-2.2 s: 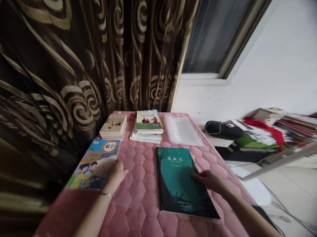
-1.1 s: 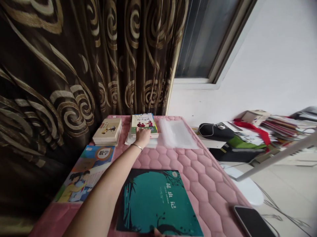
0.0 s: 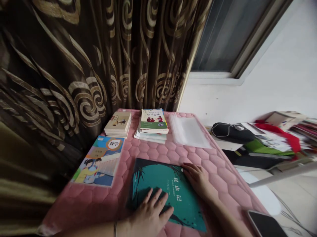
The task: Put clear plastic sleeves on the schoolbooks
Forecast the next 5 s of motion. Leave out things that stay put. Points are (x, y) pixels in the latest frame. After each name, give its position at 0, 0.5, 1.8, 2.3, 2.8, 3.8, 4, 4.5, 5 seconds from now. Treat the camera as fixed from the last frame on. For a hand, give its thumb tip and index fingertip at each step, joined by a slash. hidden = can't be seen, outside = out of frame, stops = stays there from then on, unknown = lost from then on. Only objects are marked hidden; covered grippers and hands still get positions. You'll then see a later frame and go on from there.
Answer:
green paperback book: (165, 191) (165, 190) (164, 194) (163, 185) (164, 182) (160, 183) (161, 182) stops
clear plastic book sleeve: (159, 150) (159, 150) (159, 150) (161, 148) (162, 145) (163, 150) (162, 147) (164, 147) (164, 145)
left hand: (165, 224)/(173, 209) (165, 218)/(173, 208) (137, 165)/(134, 168) unknown
right hand: (184, 170)/(181, 166) (184, 170)/(179, 166) (188, 179)/(184, 174) (144, 165)/(143, 152) (145, 165)/(142, 155) (152, 164)/(150, 156) (175, 158)/(181, 147) (184, 156)/(188, 154) (188, 155)/(188, 157)

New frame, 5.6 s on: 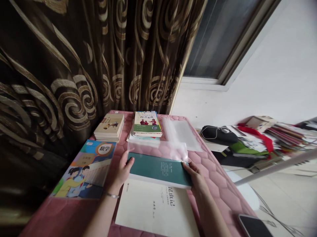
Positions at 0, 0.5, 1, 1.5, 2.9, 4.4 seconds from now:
right hand: (183, 162)/(183, 161) (188, 163)/(190, 167) (189, 166)/(189, 175) (188, 166)/(190, 174) (187, 169)/(187, 174) (186, 173)/(185, 174)

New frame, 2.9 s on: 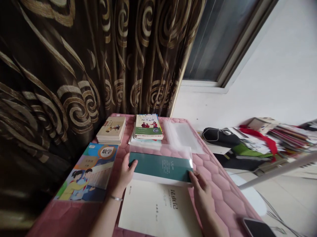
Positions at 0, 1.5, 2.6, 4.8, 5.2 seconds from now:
green paperback book: (159, 193) (159, 191) (158, 189) (159, 186) (159, 186)
left hand: (136, 160)/(132, 152) (136, 161)/(133, 155) (138, 161)/(135, 156) (138, 160)/(138, 160) (138, 160)/(137, 158)

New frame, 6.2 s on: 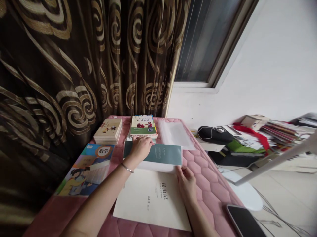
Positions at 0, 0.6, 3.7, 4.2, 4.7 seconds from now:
clear plastic book sleeve: (154, 156) (151, 149) (149, 155) stops
left hand: (151, 142)/(151, 144) (133, 154)/(129, 150) (149, 203)/(153, 201) (151, 171)/(148, 159) (150, 176)/(146, 160)
right hand: (177, 166)/(176, 170) (171, 151)/(171, 157) unknown

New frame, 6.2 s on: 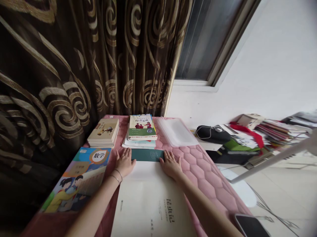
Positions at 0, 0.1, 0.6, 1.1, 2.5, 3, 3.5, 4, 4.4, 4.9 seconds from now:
left hand: (134, 159)/(132, 149) (137, 159)/(135, 150) (135, 159)/(134, 149) (131, 167)/(131, 158) (129, 170)/(129, 162) (175, 171)/(168, 161) (176, 172)/(170, 161) (176, 172)/(170, 162) (176, 172)/(169, 163) (153, 161)/(152, 153)
right hand: (161, 158)/(165, 151) (157, 157)/(162, 150) (154, 157)/(158, 150) (155, 157)/(160, 151) (138, 159)/(140, 159) (171, 159)/(173, 161) (169, 154)/(173, 156) (168, 150)/(172, 151) (170, 157)/(174, 158) (167, 156)/(165, 153)

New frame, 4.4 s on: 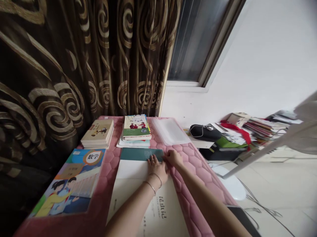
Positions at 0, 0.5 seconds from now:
left hand: (169, 170)/(163, 162) (147, 160)/(146, 153)
right hand: (164, 156)/(167, 157) (160, 155)/(159, 153)

